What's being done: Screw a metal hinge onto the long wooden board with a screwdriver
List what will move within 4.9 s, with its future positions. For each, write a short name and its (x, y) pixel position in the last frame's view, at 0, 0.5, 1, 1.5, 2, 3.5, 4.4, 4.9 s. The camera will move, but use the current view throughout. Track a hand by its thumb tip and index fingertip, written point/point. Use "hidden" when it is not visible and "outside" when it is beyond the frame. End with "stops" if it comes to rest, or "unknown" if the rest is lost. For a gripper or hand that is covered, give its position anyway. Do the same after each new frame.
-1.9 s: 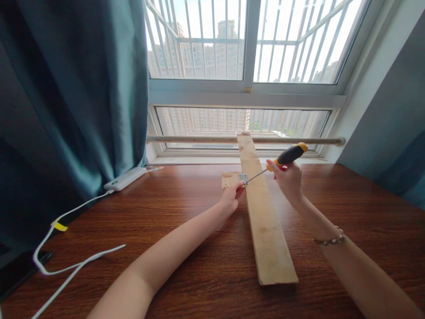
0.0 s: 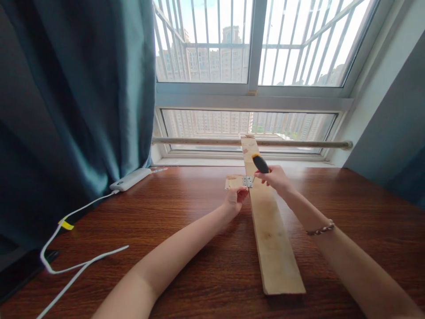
black and yellow screwdriver: (265, 172) (260, 180) (258, 182) (260, 181) (273, 173) (275, 188) stops
small dark screw: (274, 195) (249, 189) (249, 188) (249, 188) hidden hidden hidden hidden
right hand: (255, 175)/(256, 175) (250, 181)/(252, 184) (251, 182)/(253, 185) (252, 182)/(254, 184) (260, 169)/(265, 171) (252, 177)/(251, 178) (247, 178)/(246, 179) (247, 183)/(247, 185)

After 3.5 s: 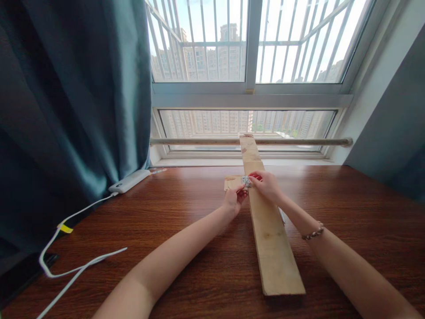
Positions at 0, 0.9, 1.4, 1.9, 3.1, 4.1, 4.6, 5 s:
black and yellow screwdriver: (280, 211) (280, 211) (280, 211) (280, 211) (286, 158) (273, 163) (268, 160) (267, 163)
right hand: (251, 177)/(250, 178) (246, 178)/(245, 178) (246, 182)/(246, 184) (268, 174)/(269, 174) (283, 150)/(286, 155) (270, 159)/(272, 165) (266, 164)/(271, 160) (260, 164)/(273, 164)

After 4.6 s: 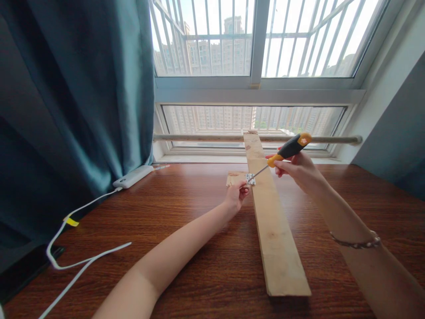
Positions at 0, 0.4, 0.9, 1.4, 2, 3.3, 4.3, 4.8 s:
right hand: (272, 161)/(277, 157) (266, 162)/(279, 161) (268, 166)/(271, 157) (267, 161)/(272, 165) (276, 155)/(279, 162) (272, 155)/(279, 160) (270, 158)/(273, 163) (269, 159)/(273, 162)

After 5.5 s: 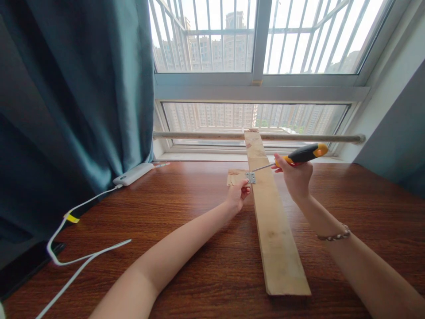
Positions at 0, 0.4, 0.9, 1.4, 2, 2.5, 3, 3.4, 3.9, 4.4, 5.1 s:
black and yellow screwdriver: (290, 159) (286, 160) (281, 163) (312, 162) (321, 192) (323, 194) (321, 194) (321, 194) (328, 202) stops
small wooden block: (236, 177) (235, 177) (236, 177) (236, 177) (236, 177) (236, 176) (236, 176) (236, 176) (236, 176) (237, 173) (262, 170)
left hand: (248, 181)/(246, 181) (248, 180)/(247, 181) (249, 180)/(247, 180) (249, 180)/(246, 180) (249, 180)/(245, 179) (249, 180)/(246, 179) (249, 180)/(246, 179) (248, 180)/(246, 180) (249, 180)/(247, 181) (257, 186)/(252, 178) (260, 187)/(256, 187)
right hand: (275, 154)/(277, 160) (274, 156)/(276, 165) (268, 162)/(273, 170) (306, 151)/(307, 160) (314, 193)/(318, 193) (316, 194)/(320, 193) (314, 195)/(322, 192) (312, 194)/(322, 194) (277, 196)/(271, 188) (221, 201)/(224, 179) (270, 188)/(268, 177)

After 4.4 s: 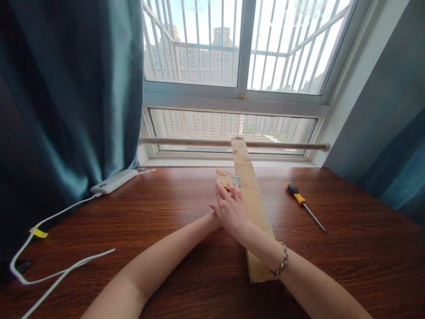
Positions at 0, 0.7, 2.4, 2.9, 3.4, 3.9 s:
long wooden board: (254, 208) (253, 213) (325, 203) (330, 198) (329, 195) (334, 193)
small wooden block: (224, 178) (246, 175) (315, 178) (321, 178) (323, 176) (327, 175)
left hand: (241, 189)/(237, 182) (244, 190)/(241, 190) (261, 211)/(259, 203) (258, 208)/(256, 221) (259, 209)/(259, 220) (256, 209)/(258, 209)
right hand: (209, 204)/(212, 184) (253, 190)/(252, 180) (328, 192)/(324, 195) (334, 191)/(334, 192) (337, 189)/(334, 190) (341, 173)/(334, 179)

